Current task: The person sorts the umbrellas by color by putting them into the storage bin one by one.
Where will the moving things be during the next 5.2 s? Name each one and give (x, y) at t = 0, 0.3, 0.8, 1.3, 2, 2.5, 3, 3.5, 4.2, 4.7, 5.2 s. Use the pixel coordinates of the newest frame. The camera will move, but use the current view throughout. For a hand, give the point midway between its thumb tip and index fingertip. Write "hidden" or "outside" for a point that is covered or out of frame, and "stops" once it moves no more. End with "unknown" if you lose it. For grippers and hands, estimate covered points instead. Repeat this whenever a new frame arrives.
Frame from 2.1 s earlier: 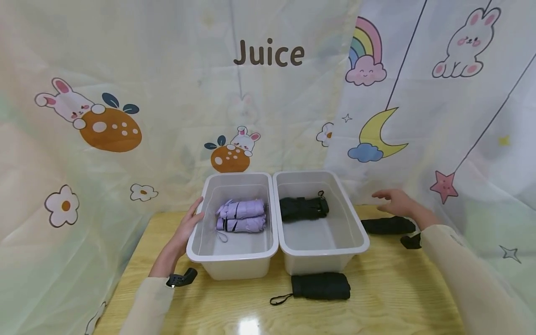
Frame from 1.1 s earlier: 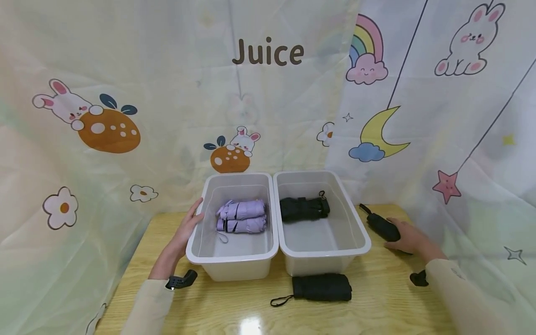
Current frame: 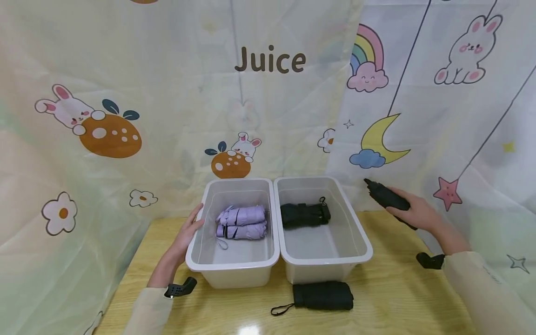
black folded umbrella: (389, 198) (372, 179) (327, 181) (309, 196) (303, 215) (303, 220) (304, 225) (305, 227) (306, 231) stops
right hand: (391, 199) (372, 181) (329, 183) (310, 197) (306, 215) (303, 223) (302, 226) (302, 227) (303, 232) (304, 225) (311, 213)

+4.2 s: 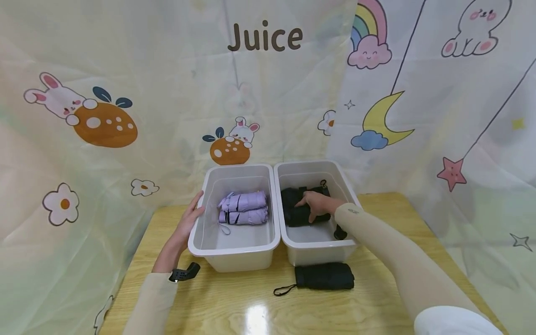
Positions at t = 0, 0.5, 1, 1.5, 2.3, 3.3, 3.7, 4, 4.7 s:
black folded umbrella: (324, 276) (324, 276) (324, 276) (324, 276) (324, 278) (318, 284) (326, 259) (327, 221) (305, 182)
right hand: (304, 216) (305, 209) (311, 197) (333, 258) (321, 288) (318, 288) (328, 262) (328, 225) (308, 183)

